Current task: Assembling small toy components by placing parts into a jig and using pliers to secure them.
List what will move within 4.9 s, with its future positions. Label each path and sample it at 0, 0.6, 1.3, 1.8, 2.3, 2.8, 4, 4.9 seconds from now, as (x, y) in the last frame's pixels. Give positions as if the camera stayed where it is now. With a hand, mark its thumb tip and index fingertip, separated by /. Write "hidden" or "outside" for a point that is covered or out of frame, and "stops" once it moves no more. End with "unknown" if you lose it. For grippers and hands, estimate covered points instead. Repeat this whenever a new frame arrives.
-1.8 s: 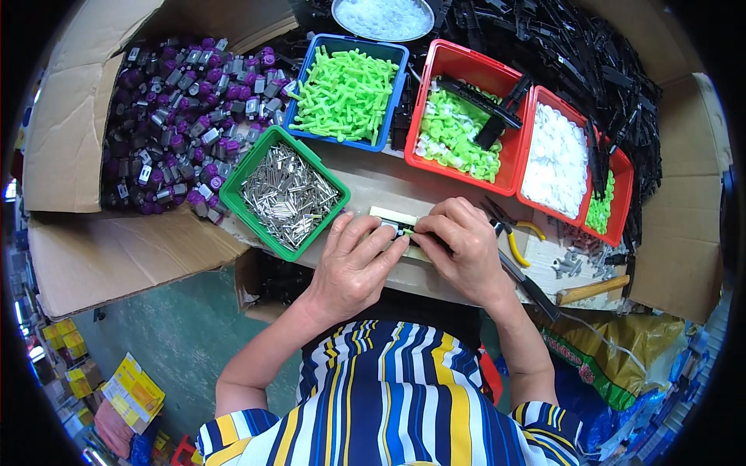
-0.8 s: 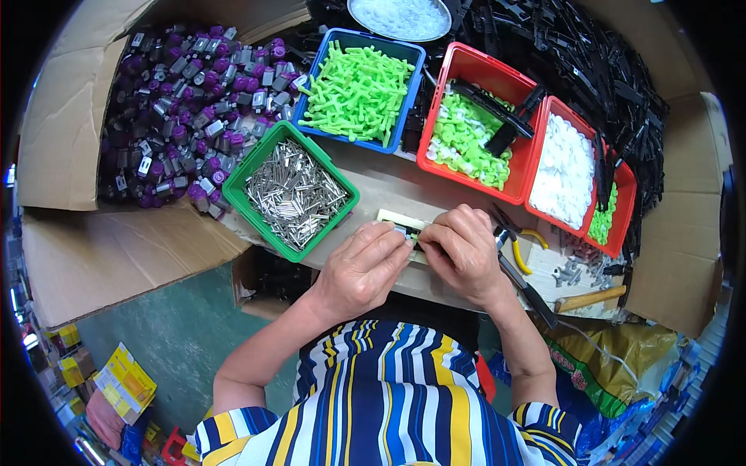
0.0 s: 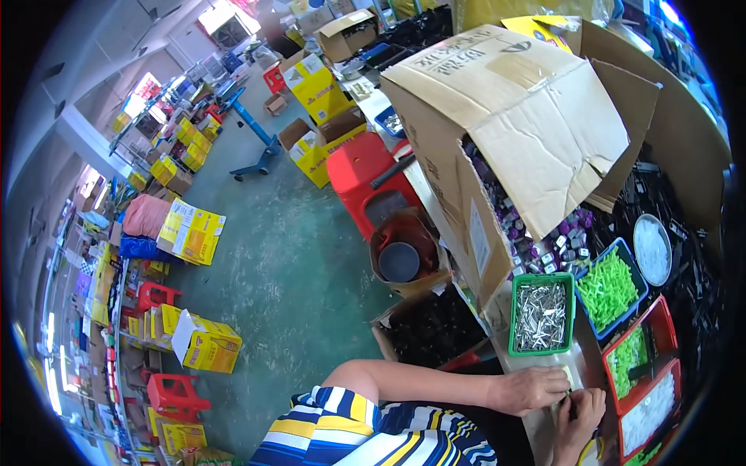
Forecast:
left hand: (540, 409)/(558, 397) (537, 397)/(552, 389) (536, 398)/(553, 394) (535, 398)/(550, 391) (535, 398)/(552, 391) (533, 399)/(551, 391) (541, 388)/(561, 379) (535, 394)/(552, 389)

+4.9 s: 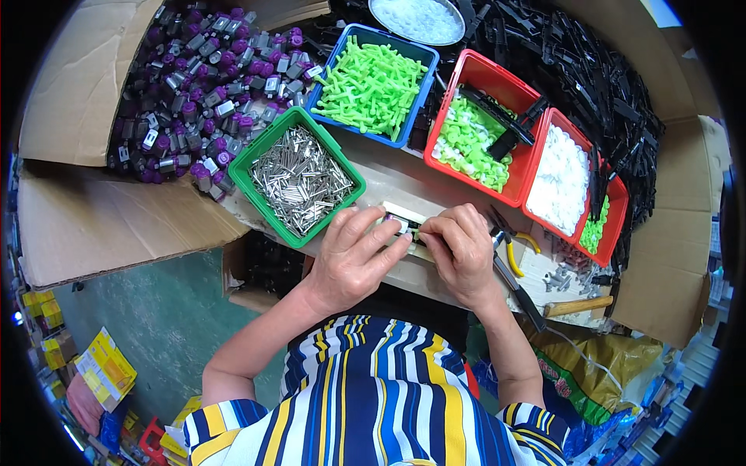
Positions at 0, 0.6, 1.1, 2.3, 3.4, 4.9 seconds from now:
metal axle pin: hidden hidden hidden hidden (311, 172) (430, 253)
left hand: (393, 253)/(404, 237) (397, 260)/(409, 241) (398, 255)/(409, 239) (338, 230)/(343, 214) (301, 174)/(297, 167) (426, 261)/(410, 234)
right hand: (424, 236)/(429, 229) (431, 237)/(436, 228) (422, 235)/(426, 229) (422, 228)/(426, 224) (551, 175)/(552, 169) (444, 256)/(450, 253)

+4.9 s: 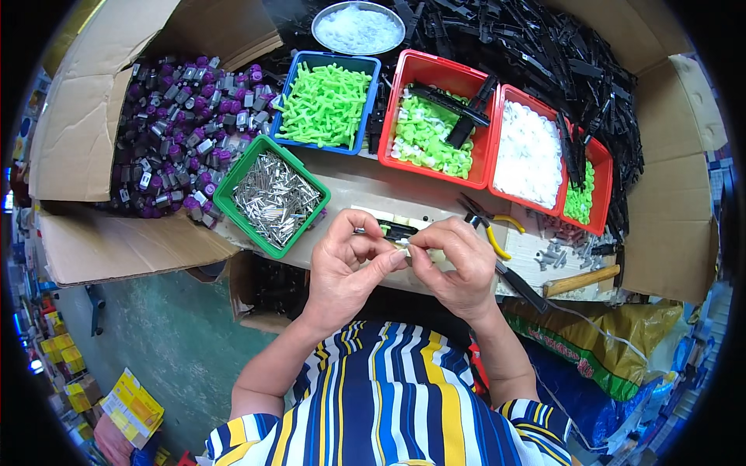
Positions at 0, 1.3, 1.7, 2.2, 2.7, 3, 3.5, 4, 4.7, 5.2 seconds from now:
small white plastic gear: (406, 252) (406, 249) (407, 249) (407, 249) (397, 248) (395, 250) (400, 243) (396, 234) stops
left hand: (396, 255)/(377, 231) (393, 250)/(369, 235) (394, 250)/(370, 235) (399, 249)/(375, 235) (393, 252)/(370, 233) (394, 257)/(381, 227) (388, 260)/(379, 237) (384, 257)/(382, 247) (380, 258)/(388, 245) (380, 261)/(389, 244)

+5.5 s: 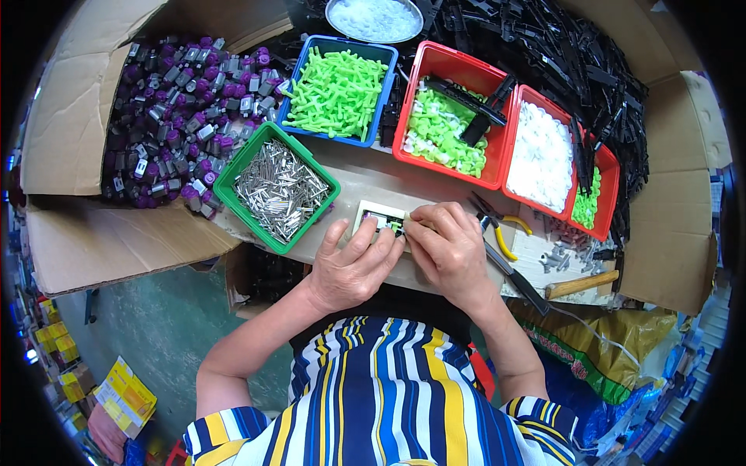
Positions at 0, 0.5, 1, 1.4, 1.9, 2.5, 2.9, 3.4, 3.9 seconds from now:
left hand: (385, 259)/(395, 240) (387, 258)/(394, 238) (386, 260)/(393, 239) (383, 259)/(393, 239) (379, 265)/(389, 247) (382, 262)/(394, 242) (382, 262)/(393, 244) (381, 262)/(395, 241) (310, 245)/(314, 234)
right hand: (413, 240)/(411, 224) (415, 237)/(414, 228) (416, 234)/(414, 219) (414, 240)/(411, 227) (411, 244)/(412, 232) (415, 246)/(411, 233) (415, 244)/(414, 230) (413, 244)/(406, 223) (486, 227)/(486, 214)

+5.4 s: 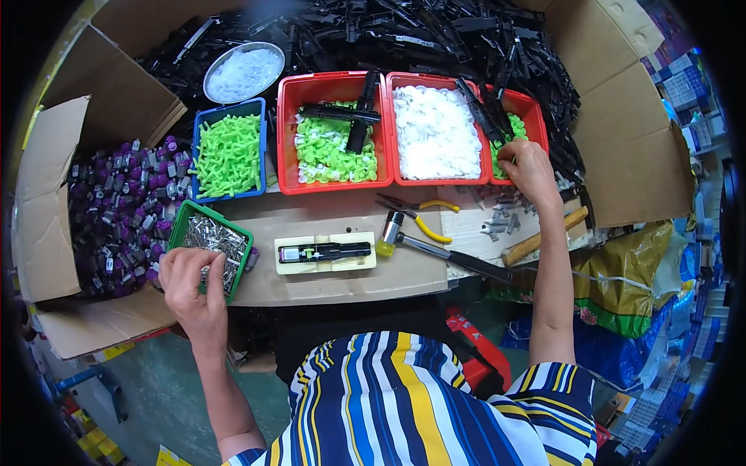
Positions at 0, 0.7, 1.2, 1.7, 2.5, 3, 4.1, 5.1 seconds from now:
small green plastic gear: hidden (381, 250) (365, 262) (363, 262) (359, 266) (349, 278) (332, 254) (328, 257)
metal axle pin: hidden (370, 271) (362, 269) (358, 267) (357, 270) (351, 272) hidden hidden
left hand: (217, 259)/(212, 259) (365, 280)/(356, 280) (358, 280)/(351, 280) (356, 279)/(351, 283) (353, 280)/(348, 283) (347, 286)/(339, 259) (324, 276)/(310, 249) (334, 274)/(319, 245)
right hand: (506, 162)/(506, 155) (392, 259)/(396, 254) (377, 269)/(381, 262) (373, 269)/(372, 264) (368, 272)/(369, 265) (363, 282)/(357, 275) (347, 261)/(341, 252) (344, 262)/(339, 254)

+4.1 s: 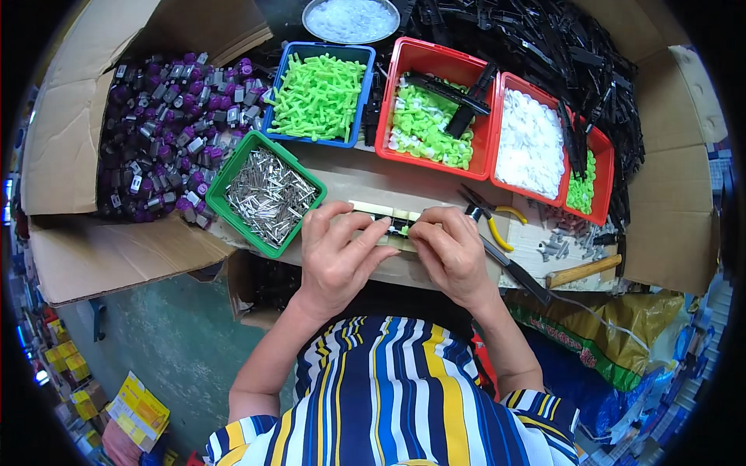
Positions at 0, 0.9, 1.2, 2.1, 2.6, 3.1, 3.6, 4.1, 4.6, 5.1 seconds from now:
small green plastic gear: (403, 231) (401, 233) (401, 240) (404, 229) (398, 229) (396, 229) (394, 229) (393, 229) (387, 227) (387, 227)
left hand: (389, 251)/(386, 220) (399, 252)/(397, 219) (402, 257)/(404, 222) (394, 248)/(397, 215) (397, 260)/(396, 241) (395, 260)/(395, 240) (391, 257)/(394, 238) (380, 253)/(393, 236) (375, 256)/(386, 239) (375, 262)/(383, 247)
right hand: (415, 242)/(415, 232) (414, 242)/(416, 233) (413, 251)/(414, 240) (415, 239)/(416, 228) (415, 236)/(413, 226) (415, 236)/(410, 219) (416, 242)/(405, 221) (419, 240)/(406, 221) (418, 240)/(400, 217) (406, 239)/(403, 223)

